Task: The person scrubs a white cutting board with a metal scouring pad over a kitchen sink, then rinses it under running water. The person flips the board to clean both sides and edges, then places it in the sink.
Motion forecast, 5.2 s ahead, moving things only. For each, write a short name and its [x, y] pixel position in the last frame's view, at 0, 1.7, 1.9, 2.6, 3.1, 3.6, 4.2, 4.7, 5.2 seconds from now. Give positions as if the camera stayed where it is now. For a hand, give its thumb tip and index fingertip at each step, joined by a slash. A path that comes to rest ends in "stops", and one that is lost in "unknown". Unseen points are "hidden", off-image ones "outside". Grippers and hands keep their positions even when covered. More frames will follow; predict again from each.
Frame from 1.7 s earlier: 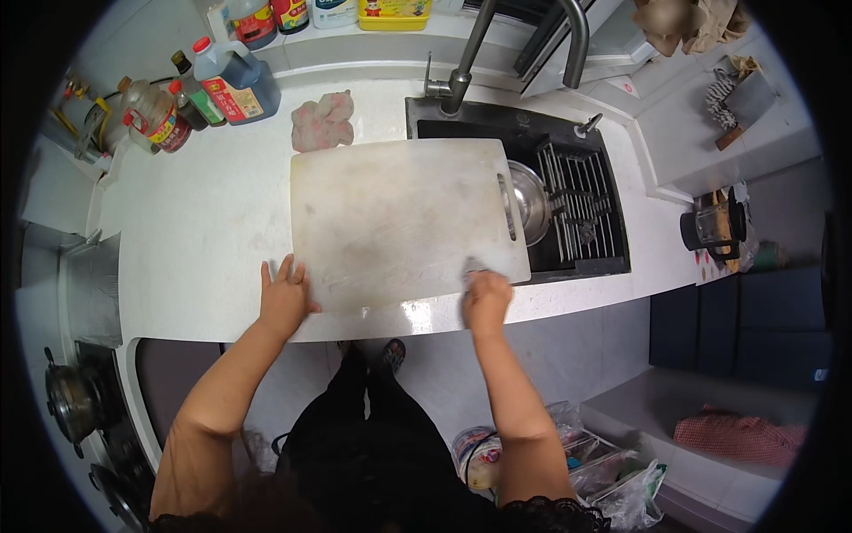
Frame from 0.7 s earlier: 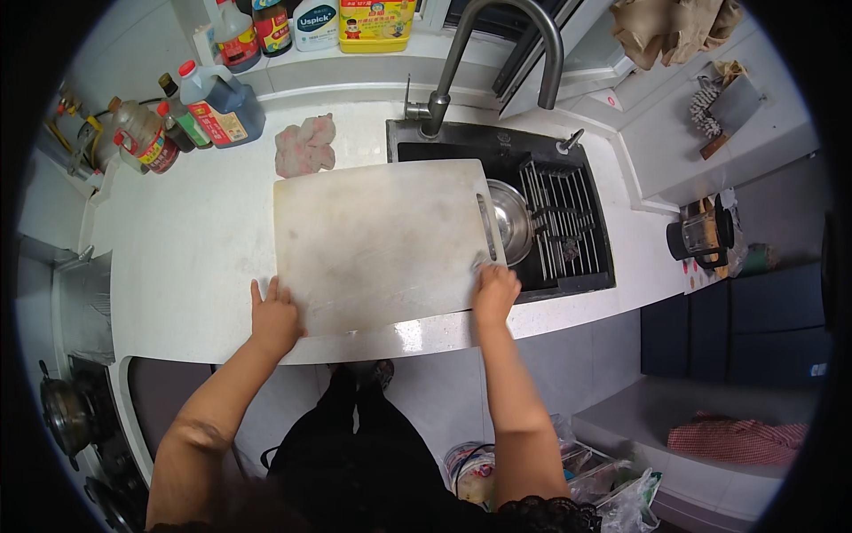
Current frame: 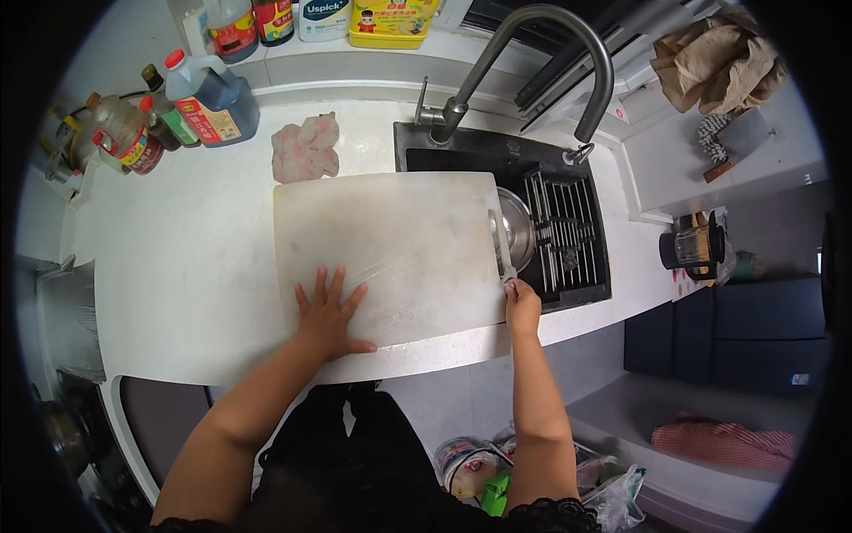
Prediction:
gray metal scouring pad: [510, 278] [498, 212] [501, 261] [503, 242] [498, 235] [450, 217] [477, 214] [428, 248] [437, 209]
left hand: [374, 351]/[358, 287] [366, 355]/[352, 289] [367, 355]/[352, 288] [400, 327]/[382, 256] [439, 306]/[427, 233] [435, 307]/[426, 234] [408, 311]/[377, 255] [381, 323]/[355, 261] [372, 325]/[349, 260]
right hand: [509, 282]/[511, 278] [500, 226]/[500, 222] [507, 265]/[506, 258] [508, 257]/[507, 251] [504, 248]/[501, 238] [457, 232]/[448, 226] [473, 232]/[471, 225] [420, 269]/[423, 256] [435, 227]/[432, 217]

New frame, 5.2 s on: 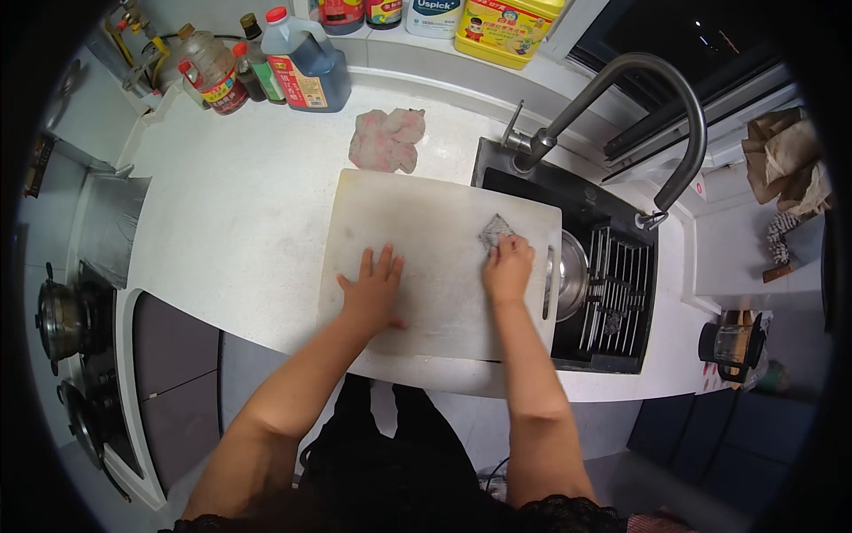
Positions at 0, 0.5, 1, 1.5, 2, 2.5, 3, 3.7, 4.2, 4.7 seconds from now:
gray metal scouring pad: [498, 235] [472, 283] [440, 315] [477, 329] [477, 319] [477, 276] [426, 261] [413, 286] [392, 275] [358, 222]
left hand: [401, 329]/[398, 260] [401, 328]/[396, 259] [398, 328]/[394, 258] [395, 327]/[393, 256] [369, 326]/[372, 273] [352, 334]/[350, 296] [357, 336]/[355, 295] [359, 336]/[356, 296] [358, 334]/[355, 296] [361, 328]/[358, 292]
right hand: [492, 252]/[491, 241] [471, 304]/[469, 302] [455, 330]/[450, 319] [475, 345]/[475, 335] [476, 339]/[472, 329] [474, 280]/[476, 291] [422, 270]/[426, 260] [410, 303]/[408, 287] [397, 290]/[391, 283] [364, 233]/[358, 225]

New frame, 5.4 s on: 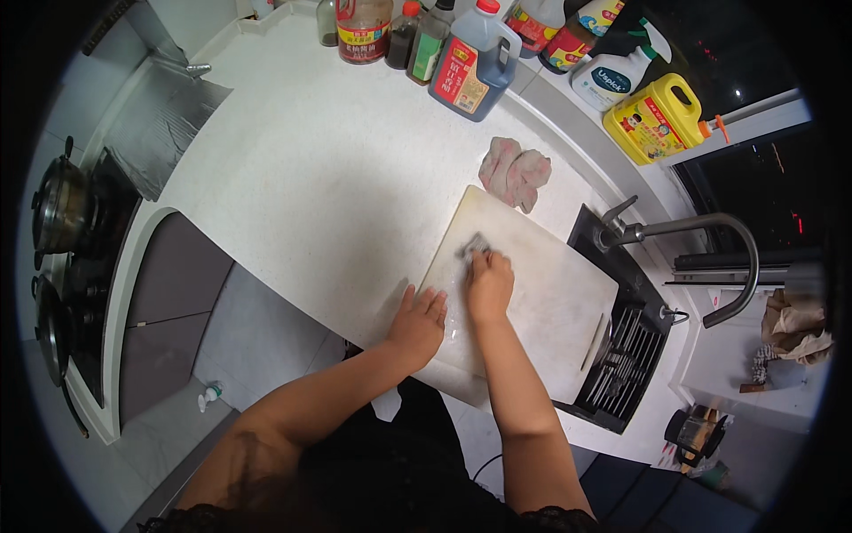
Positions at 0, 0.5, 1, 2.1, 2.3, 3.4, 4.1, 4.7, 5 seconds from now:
gray metal scouring pad: [475, 249] [470, 256] [480, 240] [463, 259] [465, 264] [476, 230] [490, 215] [483, 203] [481, 289]
right hand: [473, 266]/[474, 254] [463, 265]/[467, 259] [469, 250]/[476, 247] [474, 245]/[478, 251] [472, 254]/[477, 258] [472, 241]/[473, 241] [473, 218]/[477, 220] [476, 199]/[481, 207] [457, 305]/[460, 298]

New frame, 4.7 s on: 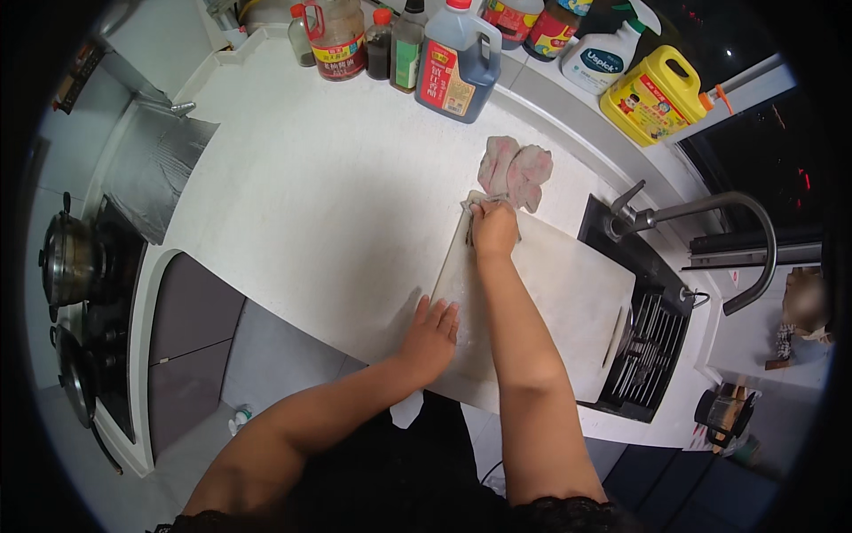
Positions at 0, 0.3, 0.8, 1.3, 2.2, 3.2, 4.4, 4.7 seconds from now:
gray metal scouring pad: [485, 207] [492, 296] [466, 299] [462, 310] [474, 305] [485, 331] [472, 316] [481, 321]
left hand: [448, 352]/[453, 316] [439, 358]/[438, 328] [428, 363]/[429, 342] [426, 364]/[423, 351] [432, 363]/[428, 351] [430, 358]/[425, 347] [431, 358]/[427, 346] [431, 355]/[438, 343]
right hand: [476, 203]/[483, 211] [469, 315]/[471, 307] [445, 312]/[447, 306] [445, 327]/[443, 322] [449, 318]/[454, 311] [458, 347]/[466, 342] [464, 324]/[465, 319] [456, 335]/[458, 327]

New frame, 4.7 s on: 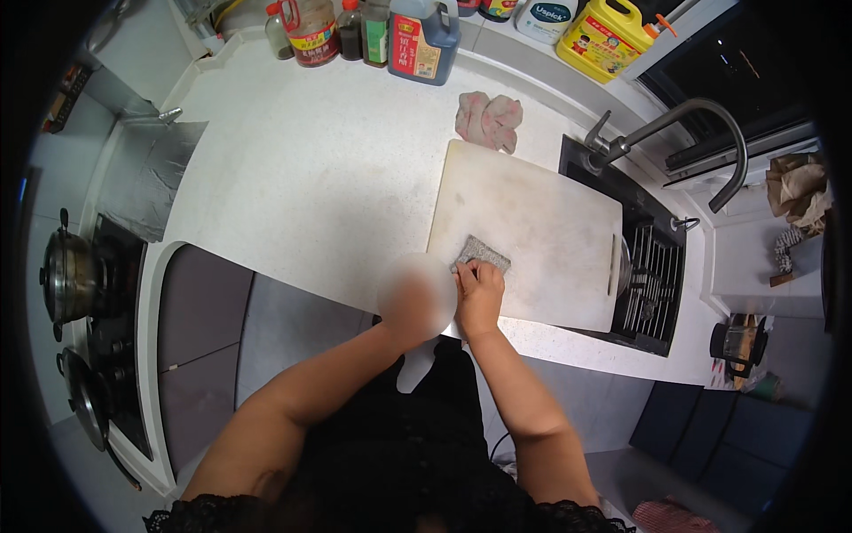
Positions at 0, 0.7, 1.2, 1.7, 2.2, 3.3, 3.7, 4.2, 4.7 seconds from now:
gray metal scouring pad: [482, 257] [481, 259] [478, 256] [483, 249] [484, 254] [479, 273] [488, 270] [489, 281] [467, 279]
left hand: [438, 300]/[443, 287] [437, 297]/[439, 289] [434, 297]/[437, 291] [436, 302]/[433, 295] [436, 303]/[433, 295] [437, 304]/[432, 294] [436, 305]/[431, 295] [435, 307]/[431, 299] [416, 292]/[421, 289]
right hand: [460, 275]/[461, 265] [463, 287]/[456, 274] [461, 276]/[459, 274] [464, 273]/[460, 272] [476, 278]/[471, 275] [469, 290]/[471, 284] [476, 288]/[481, 282] [478, 305]/[482, 296] [444, 300]/[448, 293]

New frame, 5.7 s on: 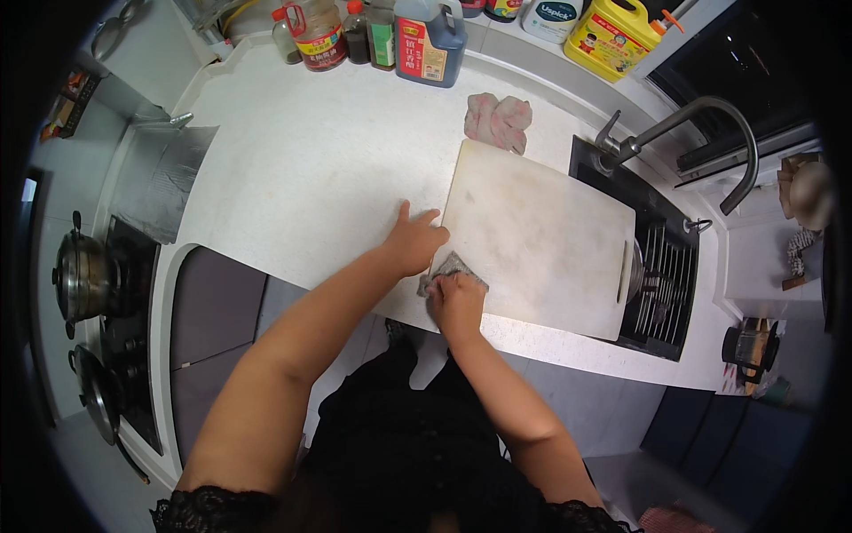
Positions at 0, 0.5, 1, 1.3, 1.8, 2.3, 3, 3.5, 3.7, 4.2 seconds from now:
gray metal scouring pad: [453, 274] [447, 274] [551, 280] [493, 282] [505, 295] [487, 293] [494, 271] [553, 257] [543, 257] [559, 249]
left hand: [421, 245]/[437, 242] [428, 244]/[438, 242] [437, 287]/[445, 248] [432, 290]/[443, 247] [441, 295]/[442, 247] [437, 299]/[438, 246] [437, 297]/[439, 248] [468, 296]/[466, 250] stops
right hand: [433, 285]/[439, 283] [437, 287]/[444, 283] [548, 281]/[552, 282] [481, 295]/[483, 294] [486, 311]/[495, 307] [470, 314]/[474, 308] [493, 282]/[500, 278] [545, 267]/[561, 252] [551, 268]/[556, 255] [574, 258]/[588, 244]

